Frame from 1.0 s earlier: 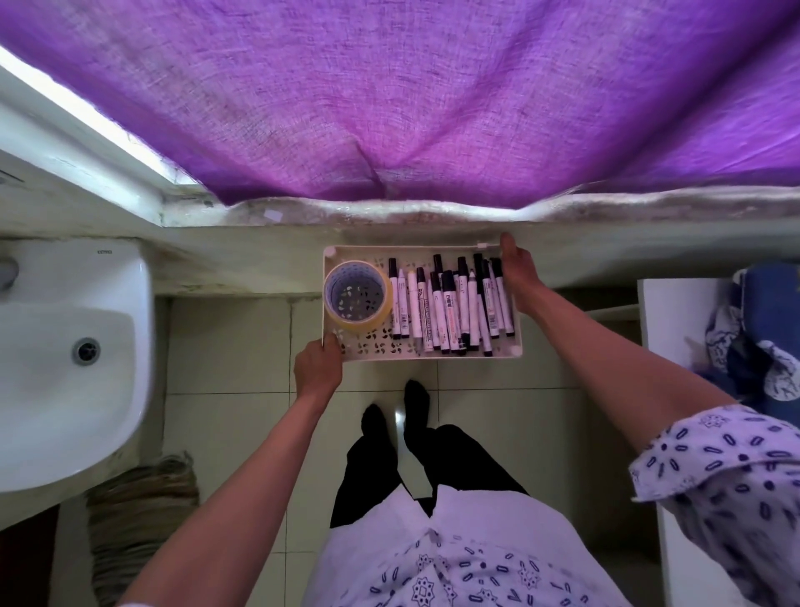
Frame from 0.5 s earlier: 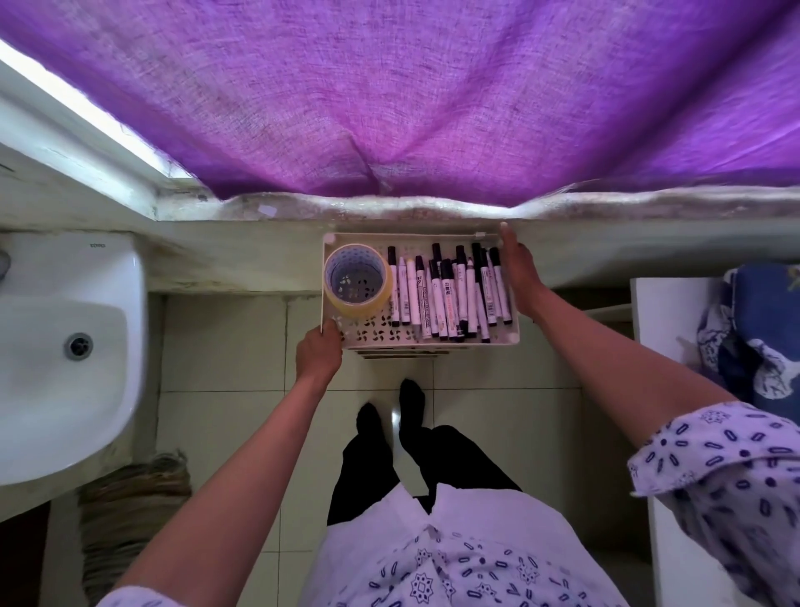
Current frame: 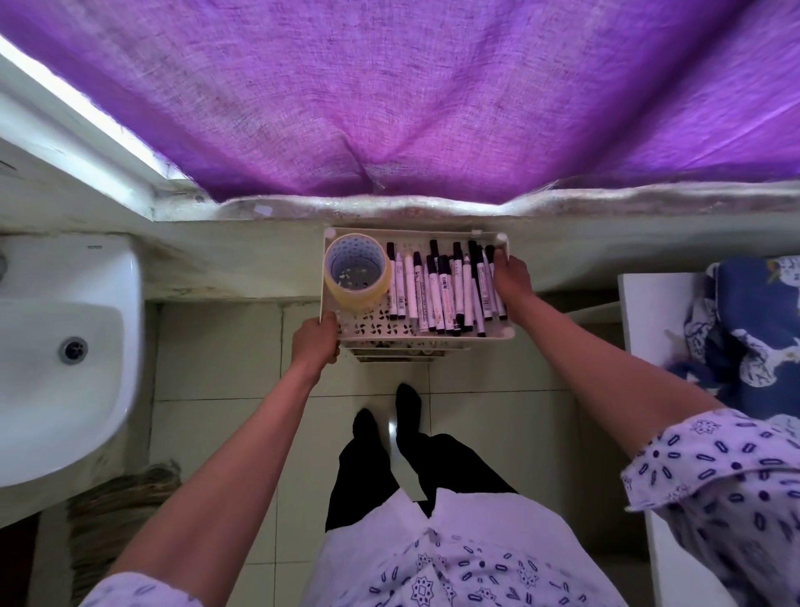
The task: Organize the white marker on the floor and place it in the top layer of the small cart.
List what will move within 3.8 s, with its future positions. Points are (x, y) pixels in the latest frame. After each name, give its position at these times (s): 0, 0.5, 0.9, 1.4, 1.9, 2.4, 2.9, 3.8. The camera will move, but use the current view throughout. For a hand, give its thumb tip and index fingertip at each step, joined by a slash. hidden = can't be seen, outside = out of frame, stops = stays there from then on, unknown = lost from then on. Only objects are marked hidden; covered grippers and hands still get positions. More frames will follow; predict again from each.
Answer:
small white plastic tiered cart: (418, 287) (418, 289) (408, 318) (406, 308) (420, 289) (405, 300) (403, 303) (410, 295)
left hand: (328, 310)/(339, 336) (329, 307)/(339, 332) (319, 342)/(330, 367) (321, 349)/(335, 364) (334, 320)/(348, 336) (320, 328)/(324, 340) (319, 333)/(315, 342) (319, 324)/(325, 339)
right hand: (501, 248)/(493, 265) (504, 254)/(493, 272) (493, 270)/(480, 313) (483, 254)/(475, 285) (500, 240)/(491, 275) (490, 258)/(484, 283) (487, 267)/(483, 292) (492, 263)/(489, 278)

